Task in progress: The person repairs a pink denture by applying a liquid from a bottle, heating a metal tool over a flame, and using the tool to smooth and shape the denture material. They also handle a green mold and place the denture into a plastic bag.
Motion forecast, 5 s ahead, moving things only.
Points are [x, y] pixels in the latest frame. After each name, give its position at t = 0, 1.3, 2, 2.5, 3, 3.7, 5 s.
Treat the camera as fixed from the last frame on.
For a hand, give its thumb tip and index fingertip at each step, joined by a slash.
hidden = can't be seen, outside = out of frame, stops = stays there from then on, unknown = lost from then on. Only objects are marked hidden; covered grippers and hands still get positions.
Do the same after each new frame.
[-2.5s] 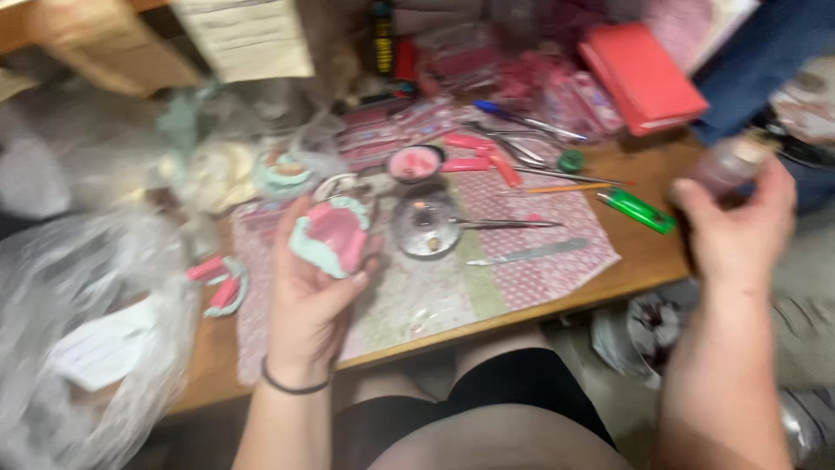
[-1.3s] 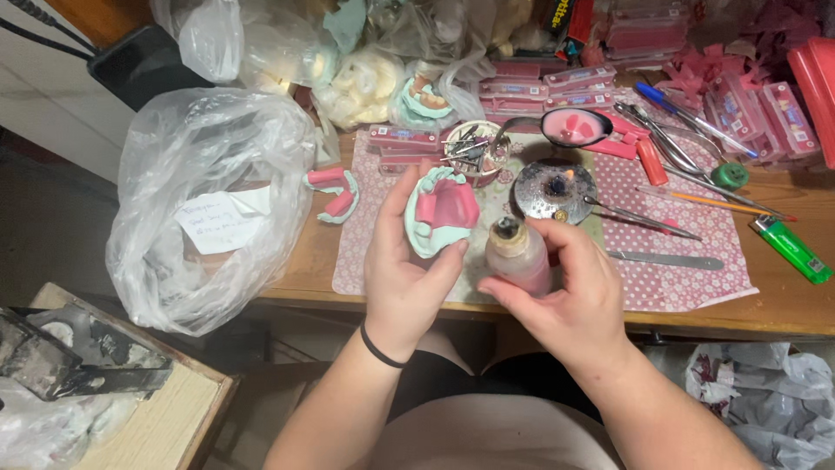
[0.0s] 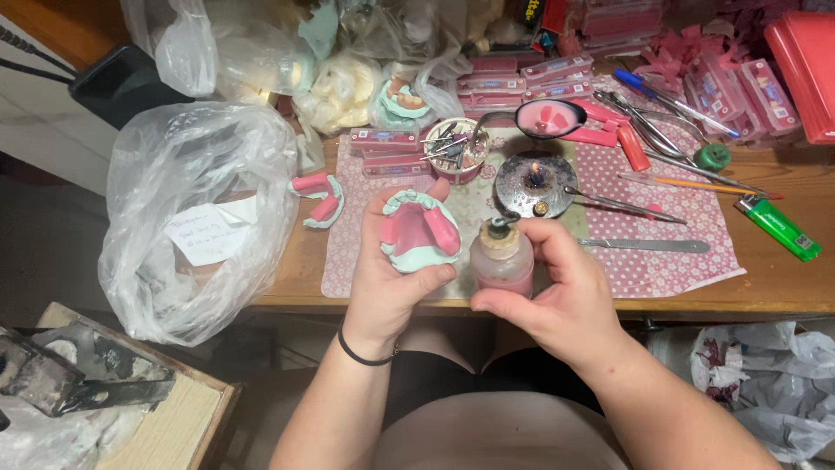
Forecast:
plastic torch bottle with pink liquid: [502, 258] [491, 260] [500, 260] outside [819, 215] hidden hidden
mint green upper dental mold: [417, 240] [418, 227] [426, 214] [396, 222] [315, 221] [312, 209] [367, 235]
pink wax denture plate: [421, 230] [430, 211] [438, 214] [402, 208] [310, 202] hidden hidden
left hand: [452, 272]/[411, 196] [446, 257]/[402, 181] [455, 251]/[403, 182] [405, 257]/[372, 185] [277, 219]/[280, 182] [307, 231]/[319, 188] [345, 253]/[360, 252]
right hand: [475, 302]/[510, 236] [461, 303]/[504, 226] [472, 296]/[505, 235] [803, 210]/outside [761, 290]/[768, 268] [324, 388]/[360, 380] [436, 235]/[384, 232]

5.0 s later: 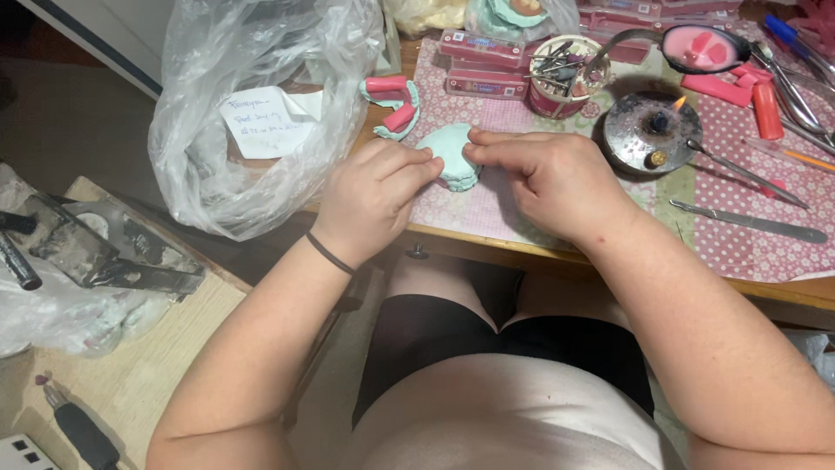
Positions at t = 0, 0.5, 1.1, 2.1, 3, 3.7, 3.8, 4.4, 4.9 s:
mint green upper dental mold: [450, 155] [454, 155] [476, 162] [490, 163] [511, 194] [512, 192] [511, 194] [526, 200] [532, 196]
pink wax denture plate: hidden hidden hidden [479, 158] [511, 186] [511, 183] [511, 184] [527, 186] [530, 186]
left hand: [426, 170]/[439, 173] [426, 170]/[441, 170] [504, 205]/[473, 136] [434, 125]/[503, 97] [478, 141]/[543, 144] [476, 133]/[542, 142] [477, 136]/[542, 143] [506, 135]/[560, 140] [501, 135]/[563, 146]
right hand: [523, 170]/[468, 156] [523, 171]/[469, 148] [540, 128]/[514, 110] [503, 208]/[544, 165] [532, 168]/[542, 140] [532, 173]/[543, 130] [536, 169]/[546, 134] [534, 187]/[550, 113] [544, 179]/[556, 125]

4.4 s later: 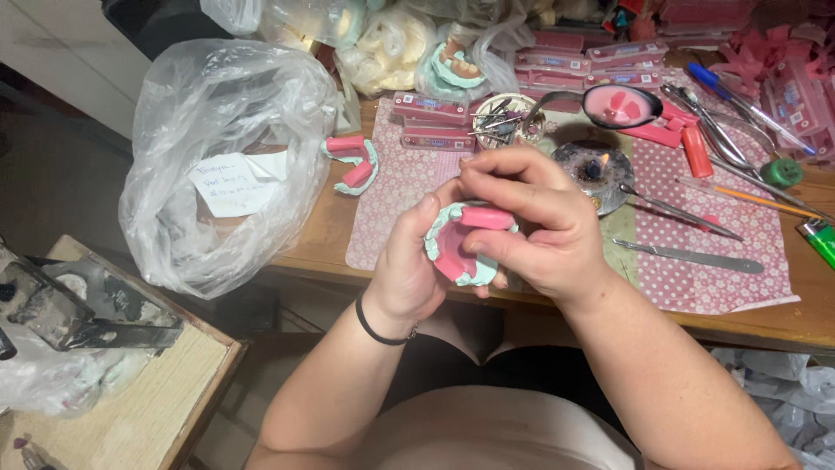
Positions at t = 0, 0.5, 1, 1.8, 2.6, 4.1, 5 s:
mint green upper dental mold: [466, 251] [467, 250] [466, 236] [452, 205] [455, 210] hidden hidden
pink wax denture plate: [462, 240] [462, 242] [463, 229] [471, 195] [480, 197] [567, 185] [566, 164]
metal wax spatula: [684, 214] [684, 214] [684, 214] [684, 214] [684, 214] [684, 214] [716, 194]
left hand: [439, 195]/[494, 193] [429, 198]/[494, 200] [425, 186]/[490, 190] [426, 200]/[467, 146] [456, 213]/[456, 170] [551, 190]/[594, 187] [565, 150]/[576, 130]
right hand: [466, 242]/[470, 178] [472, 236]/[477, 188] [482, 224]/[495, 169] [475, 234]/[514, 192] [493, 219]/[535, 161] [560, 242]/[624, 200] [775, 210]/[726, 185]

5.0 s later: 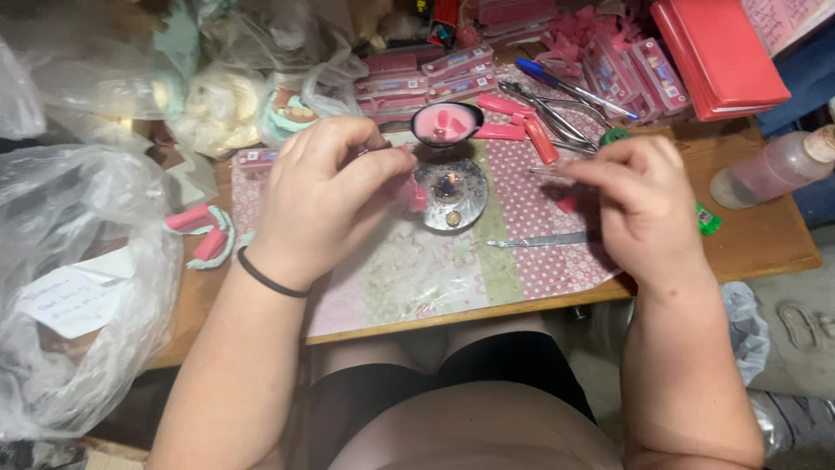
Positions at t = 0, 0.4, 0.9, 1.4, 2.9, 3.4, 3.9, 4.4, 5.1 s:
metal wax spatula: [564, 175] [587, 196] [526, 179] [526, 188] [529, 143] [527, 144] [532, 170] [510, 208] [527, 208]
left hand: [404, 176]/[402, 159] [399, 182]/[399, 155] [387, 173]/[389, 148] [405, 181]/[400, 165] [391, 164]/[405, 156] [386, 162]/[401, 157] [386, 162]/[401, 158] [398, 167]/[412, 163] [407, 175]/[412, 162]
right hand: [612, 179]/[566, 167] [569, 201]/[576, 199] [517, 170]/[496, 168] [523, 179]/[508, 176] [536, 129]/[507, 128] [544, 132]/[516, 132] [547, 162]/[527, 160] [527, 206]/[505, 201] [547, 201]/[519, 200]

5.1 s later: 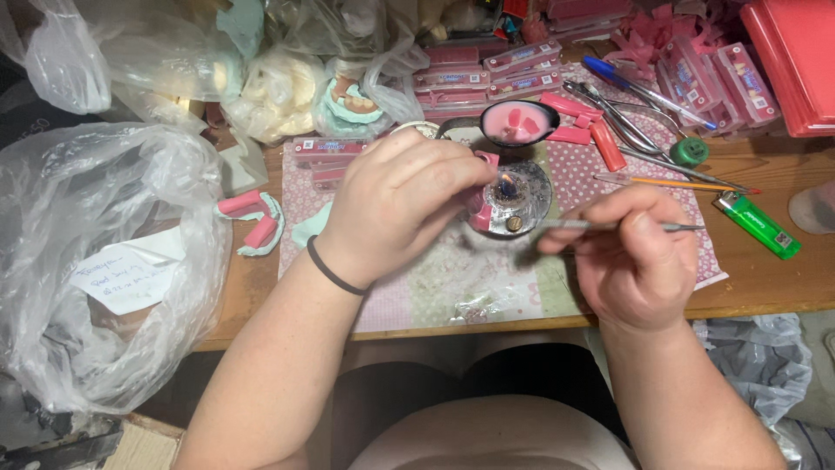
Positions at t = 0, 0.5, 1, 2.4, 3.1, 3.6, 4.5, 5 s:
pink wax denture plate: [480, 196] [474, 194] [482, 194] [458, 181] [468, 196] [471, 198] stops
metal wax spatula: [600, 226] [583, 232] [596, 218] [601, 191] [593, 223] [590, 219] [584, 237] [593, 233]
left hand: [480, 183]/[489, 171] [470, 177]/[482, 163] [474, 179]/[488, 170] [448, 164]/[457, 157] [456, 175]/[477, 171] [456, 179]/[479, 177] [456, 178]/[483, 176] [460, 188]/[481, 178]
right hand: [628, 222]/[593, 217] [608, 228]/[577, 223] [622, 218]/[593, 208] [617, 173]/[592, 179] [609, 213]/[575, 212] [616, 208]/[578, 207] [608, 234]/[576, 227] [615, 228]/[581, 223]

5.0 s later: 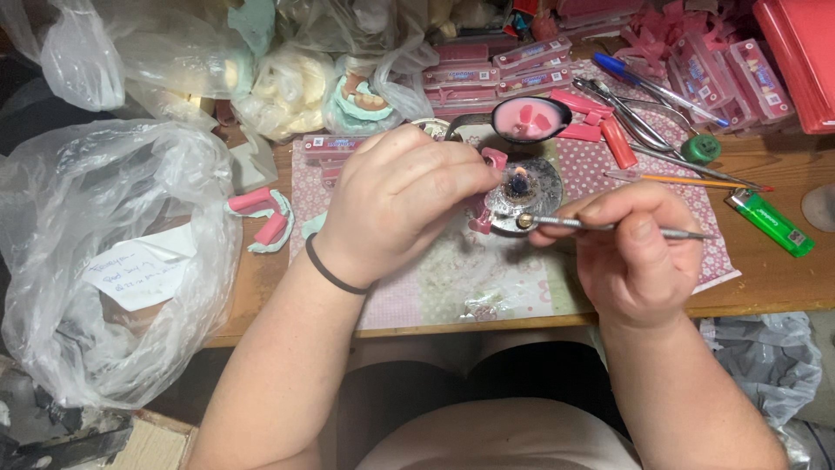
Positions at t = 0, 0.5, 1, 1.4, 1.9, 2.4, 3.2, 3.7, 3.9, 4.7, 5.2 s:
pink wax denture plate: [484, 196] [476, 195] [453, 218] [442, 232] [452, 210] [458, 209] [467, 219] stops
metal wax spatula: [607, 227] [649, 151] [645, 163] [622, 183] [614, 181] [627, 189] [590, 216] [596, 212] [598, 214] [593, 225] [603, 219]
left hand: [474, 182]/[494, 172] [469, 180]/[479, 169] [461, 254]/[447, 186] [436, 225]/[457, 205] [437, 194]/[447, 206] [447, 192]/[466, 192] [463, 200]/[479, 198] stops
right hand: [629, 222]/[594, 217] [672, 136]/[637, 134] [657, 150]/[637, 145] [627, 164]/[605, 168] [630, 157]/[601, 170] [634, 173]/[612, 177] [603, 210]/[580, 207] [615, 205]/[592, 204] [618, 203]/[596, 205] [606, 219]/[585, 214] [620, 214]/[600, 209]

